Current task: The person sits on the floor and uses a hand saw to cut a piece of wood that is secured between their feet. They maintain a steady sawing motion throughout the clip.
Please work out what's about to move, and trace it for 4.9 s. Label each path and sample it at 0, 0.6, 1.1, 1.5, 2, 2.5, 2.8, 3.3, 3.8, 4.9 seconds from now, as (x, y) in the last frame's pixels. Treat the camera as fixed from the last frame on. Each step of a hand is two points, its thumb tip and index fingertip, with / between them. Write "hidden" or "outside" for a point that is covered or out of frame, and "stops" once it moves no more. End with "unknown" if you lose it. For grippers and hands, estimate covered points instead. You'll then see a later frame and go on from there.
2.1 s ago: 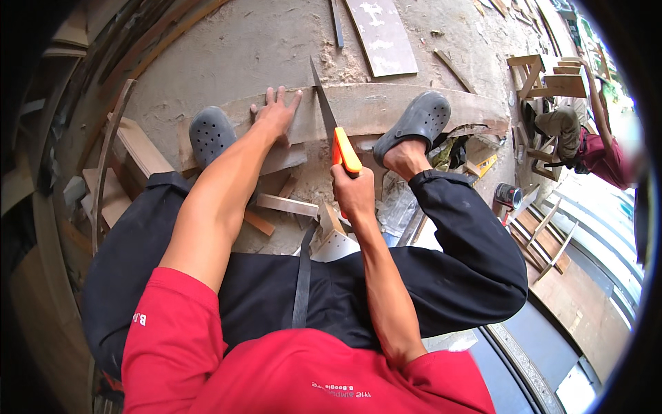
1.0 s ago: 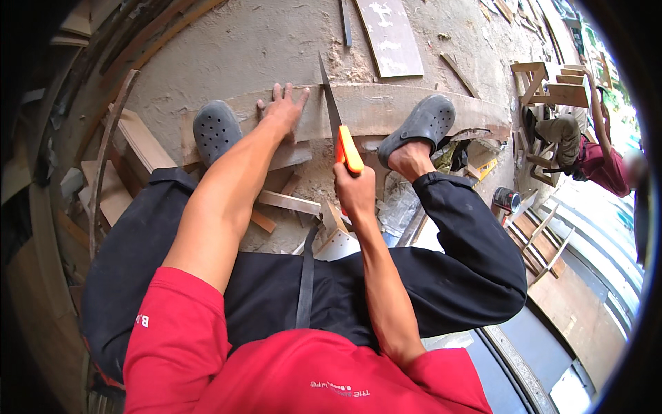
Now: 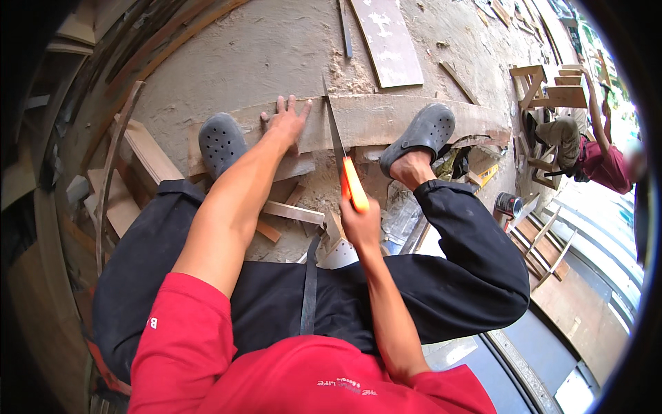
hand saw with orange-yellow handle: (343, 155) (346, 170) (344, 163) (340, 160) (340, 147) (348, 178) (346, 160) (346, 174) (342, 142) (340, 135)
right hand: (342, 198)/(345, 209) (344, 210)/(347, 219) (344, 207)/(345, 218) (335, 203)/(338, 213) (332, 192)/(335, 202) (342, 216)/(345, 225) (344, 206)/(346, 216) (343, 208)/(346, 218) (341, 192)/(344, 202) (339, 179)/(341, 190)

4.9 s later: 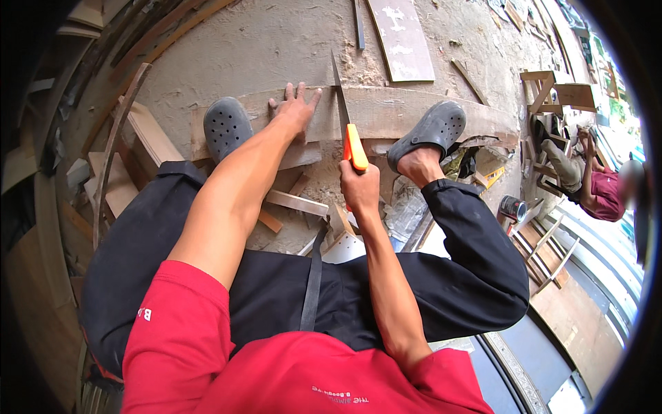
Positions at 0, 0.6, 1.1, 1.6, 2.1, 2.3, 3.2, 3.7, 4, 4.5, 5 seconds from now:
hand saw with orange-yellow handle: (348, 125) (352, 155) (351, 134) (356, 184) (348, 136) (357, 182) (347, 131) (352, 174) (349, 139) (357, 170) (347, 127)
right hand: (345, 169)/(346, 181) (350, 198)/(351, 206) (347, 186)/(348, 194) (352, 216)/(351, 219) (344, 177)/(347, 187) (348, 217)/(351, 221) (344, 173)/(347, 186) (344, 210)/(349, 218) (340, 181)/(344, 189) (347, 203)/(351, 212) (342, 171)/(344, 183)

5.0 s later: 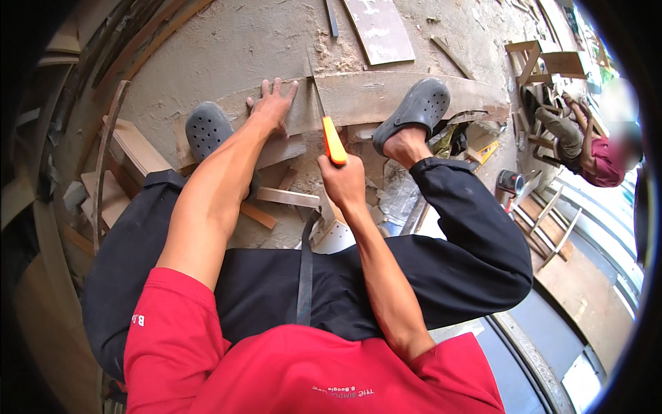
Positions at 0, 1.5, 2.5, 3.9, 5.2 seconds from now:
hand saw with orange-yellow handle: (326, 118) (332, 135) (339, 152) (337, 136) (334, 140)
left hand: (283, 141)/(295, 85) (285, 145)/(279, 82) (282, 147)/(274, 83) (292, 96)/(283, 91) (293, 89)/(285, 88)
right hand: (325, 163)/(330, 174) (331, 165)/(340, 180) (339, 188)/(342, 197) (342, 174)/(349, 186) (338, 186)/(342, 193)

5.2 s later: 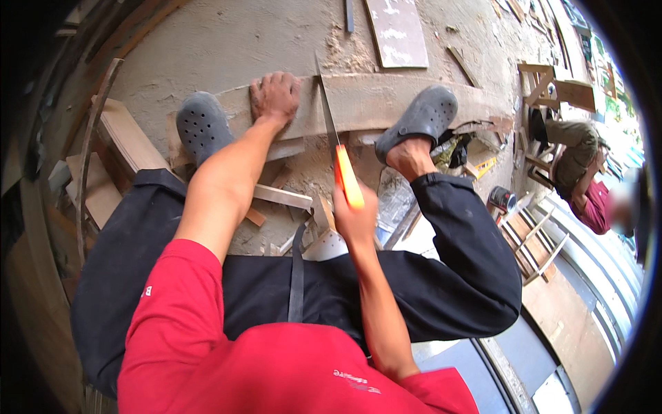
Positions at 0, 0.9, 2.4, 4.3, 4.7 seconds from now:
hand saw with orange-yellow handle: (338, 145) (340, 154) (348, 187) (335, 167) (330, 142)
right hand: (338, 194)/(340, 202) (338, 197)/(342, 204) (343, 221)/(346, 225) (331, 206)/(335, 212) (324, 188)/(327, 191)

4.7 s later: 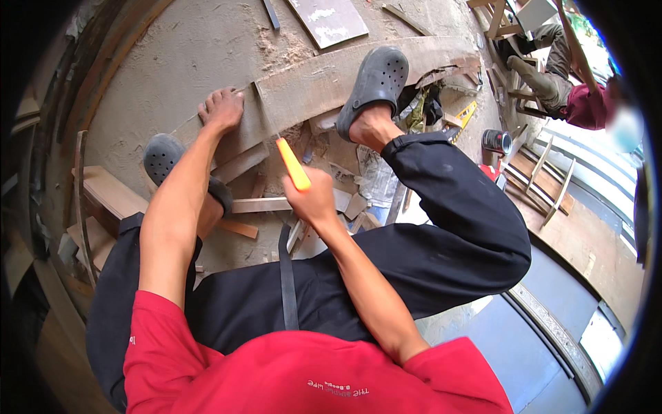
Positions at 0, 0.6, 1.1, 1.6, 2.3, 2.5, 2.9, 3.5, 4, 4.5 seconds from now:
hand saw with orange-yellow handle: (280, 140) (289, 141) (292, 136) (287, 133) (280, 133) (278, 139) (282, 133) (286, 129) (281, 141) (298, 164)
right hand: (288, 185)/(294, 188) (300, 182)/(309, 189) (306, 174)/(314, 182) (298, 165)/(308, 178) (281, 173)/(291, 181) (276, 177)/(288, 187) (287, 173)/(298, 182) (293, 170)/(303, 183) (290, 185)/(302, 193) (302, 208)/(312, 213)

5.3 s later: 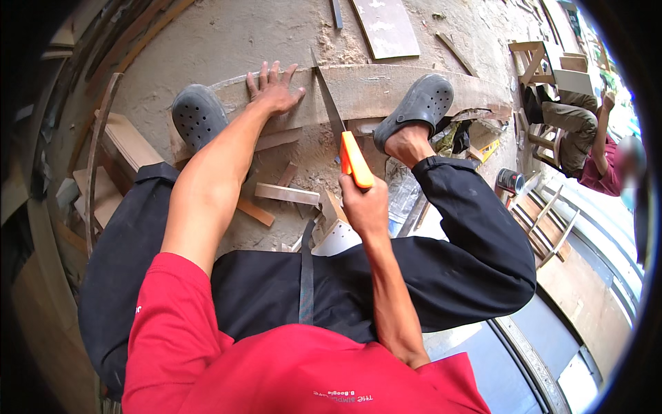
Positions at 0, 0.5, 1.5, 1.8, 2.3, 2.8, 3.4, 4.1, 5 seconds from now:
hand saw with orange-yellow handle: (343, 131) (341, 124) (336, 121) (342, 144) (328, 124) (321, 122) (329, 124) (336, 123) (341, 125)
right hand: (340, 175)/(344, 185) (339, 175)/(344, 185) (336, 160)/(341, 169) (338, 186)/(344, 195) (324, 159)/(331, 169) (314, 160)/(321, 168) (320, 153)/(326, 164) (329, 150)/(336, 168) (337, 160)/(345, 172)

